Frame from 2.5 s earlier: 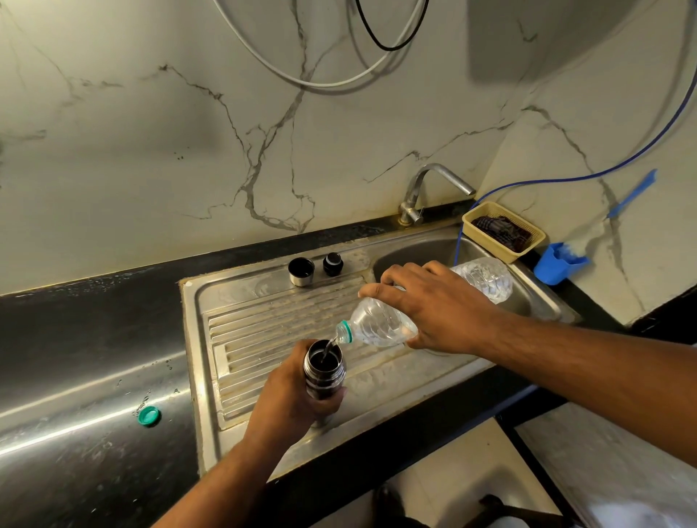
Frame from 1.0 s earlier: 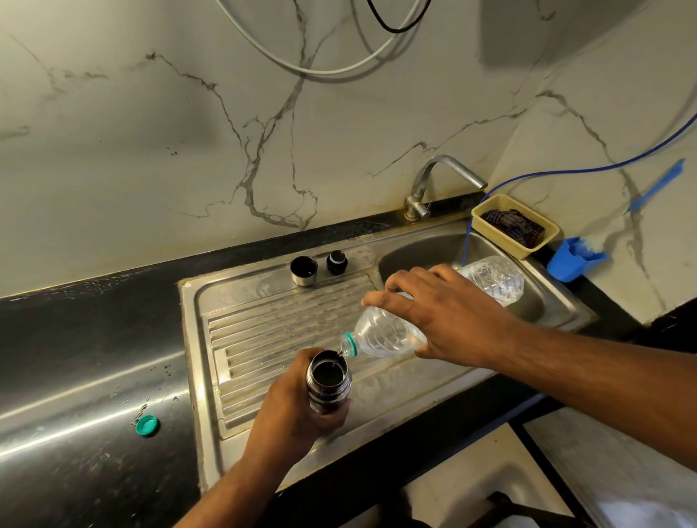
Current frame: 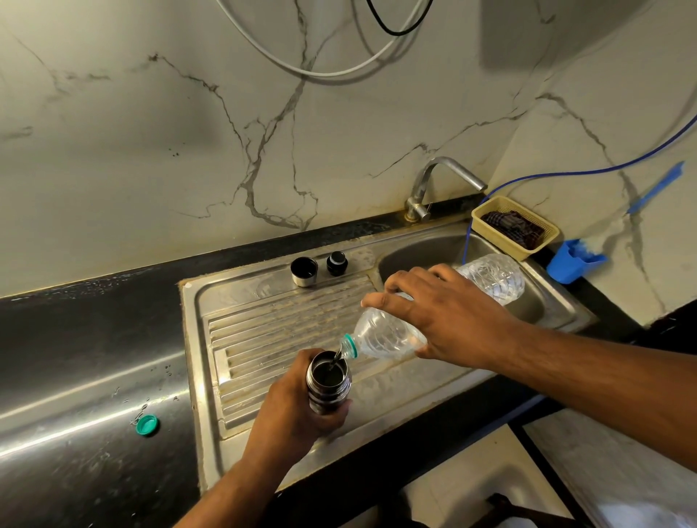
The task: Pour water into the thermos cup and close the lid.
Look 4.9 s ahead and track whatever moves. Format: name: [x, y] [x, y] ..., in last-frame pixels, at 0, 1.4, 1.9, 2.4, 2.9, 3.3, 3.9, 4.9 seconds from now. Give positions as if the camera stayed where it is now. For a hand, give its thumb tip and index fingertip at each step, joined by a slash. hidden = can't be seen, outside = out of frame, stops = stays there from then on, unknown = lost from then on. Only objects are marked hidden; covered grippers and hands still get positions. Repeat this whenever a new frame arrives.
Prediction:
clear plastic water bottle: [427, 311] [364, 311] [341, 311] [342, 312] [339, 313] stops
teal bottle cap: [147, 426] [147, 426] [147, 426] [150, 425] [203, 353] [323, 255] [340, 262] [335, 248]
left hand: [352, 410]/[332, 362] [345, 419]/[316, 358] [282, 412]/[259, 390] [161, 432]/[162, 406] [220, 364]/[210, 343] [339, 267]/[332, 246] [341, 274]/[355, 256] [353, 255]/[338, 240]
right hand: [416, 353]/[370, 292] [348, 327]/[356, 267] [325, 327]/[338, 273] [328, 333]/[338, 277] [327, 331]/[333, 279] [325, 333]/[330, 281] [325, 328]/[333, 275] [322, 320]/[330, 276]

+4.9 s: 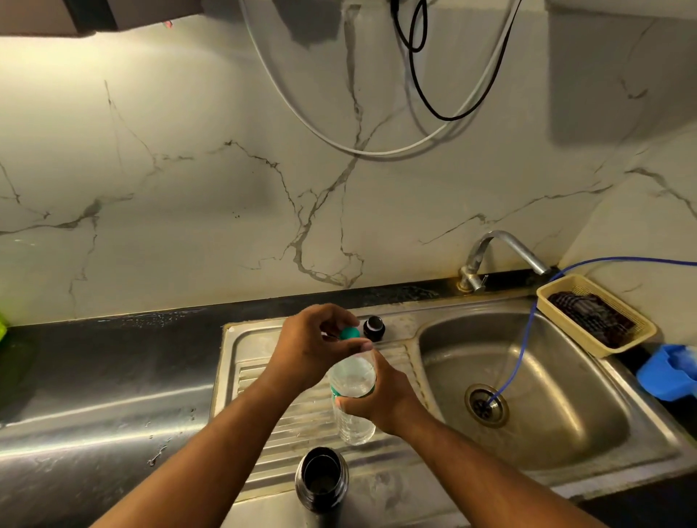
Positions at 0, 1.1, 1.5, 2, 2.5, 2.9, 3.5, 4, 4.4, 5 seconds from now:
clear plastic water bottle: [353, 393] [362, 358] [356, 360] [337, 347] [149, 396] [120, 404] stops
teal bottle cap: [350, 334] [359, 292] [342, 294] [324, 290] [107, 350] [71, 355] [64, 357] stops
black thermos stopper: [374, 328] [374, 328] [374, 328] [374, 328] [374, 328] [374, 328] [368, 333] [373, 328] [382, 359] [334, 430]
left hand: [368, 344]/[359, 322] [370, 292]/[386, 291] [347, 293]/[359, 286] [350, 352]/[332, 284] [166, 379]/[114, 350] [134, 378]/[70, 355] [207, 412]/[162, 373] [252, 447]/[235, 404] [278, 410]/[288, 393] [350, 508]/[339, 438]
right hand: [336, 400]/[354, 350] [355, 374]/[347, 327] [345, 378]/[336, 329] [329, 372]/[324, 313] [350, 381]/[346, 358] [346, 390]/[341, 371] [359, 345]/[357, 327] [371, 340]/[364, 321] [370, 355]/[378, 343] [333, 456]/[321, 403]

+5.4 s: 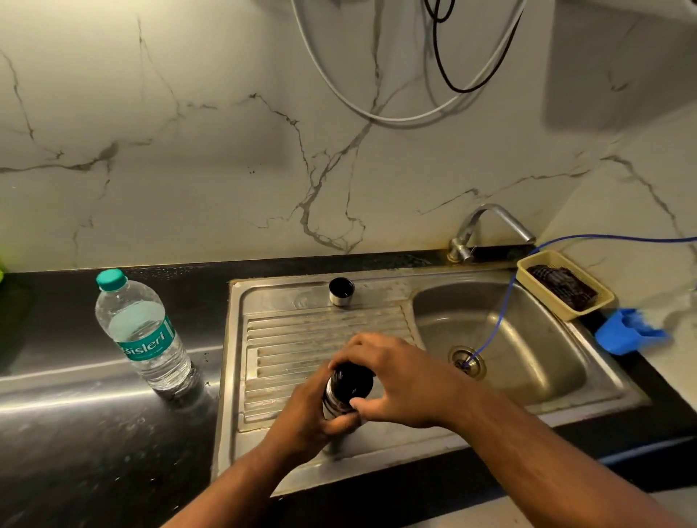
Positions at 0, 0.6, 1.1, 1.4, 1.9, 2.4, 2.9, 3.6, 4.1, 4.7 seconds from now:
steel thermos flask: [342, 412] [338, 414] [339, 411] [338, 414] [338, 413] [338, 413] [350, 382] [349, 356] [347, 352] [310, 371]
black thermos stopper: [352, 381] [342, 380] [341, 378] [343, 389] [342, 387] [343, 381] [353, 305] [355, 286] [360, 294] [310, 334]
left hand: [364, 414]/[364, 369] [352, 409]/[360, 372] [350, 407]/[360, 375] [359, 419]/[362, 380] [369, 410]/[359, 371] [357, 431]/[355, 387] [375, 375]/[360, 327] [383, 331]/[360, 296] [382, 334]/[362, 302] [339, 358]/[319, 344]
right hand: [349, 400]/[329, 358] [322, 398]/[333, 349] [316, 391]/[347, 357] [341, 413]/[314, 377] [344, 412]/[315, 371] [323, 408]/[335, 360] [325, 320]/[324, 299] [329, 290]/[331, 273] [336, 290]/[331, 275] [340, 292]/[342, 265]

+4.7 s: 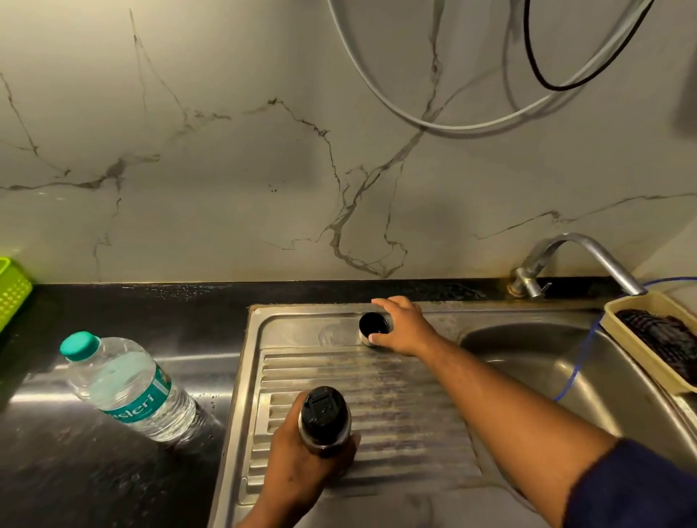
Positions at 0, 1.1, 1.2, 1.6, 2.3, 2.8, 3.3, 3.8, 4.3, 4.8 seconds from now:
black thermos stopper: [325, 410] [327, 394] hidden hidden hidden hidden hidden hidden hidden hidden
steel thermos cup lid: [375, 329] [339, 353] [330, 367] [333, 393] [332, 397] [328, 386] [331, 385] [330, 384] [330, 385] [333, 390]
left hand: [360, 446]/[337, 418] [366, 437]/[336, 368] [365, 435]/[341, 381] [356, 429]/[340, 379] [361, 427]/[343, 388] [362, 428]/[343, 384] [365, 421]/[345, 388] [367, 417]/[344, 382] [362, 418]/[349, 391] [362, 426]/[348, 388]
right hand: [370, 338]/[375, 302] [331, 400]/[321, 315] [316, 411]/[309, 336] [326, 431]/[298, 374] [343, 438]/[290, 385] [292, 427]/[320, 366] [286, 398]/[336, 379] [287, 410]/[341, 391] [301, 410]/[337, 386] [319, 433]/[307, 379]

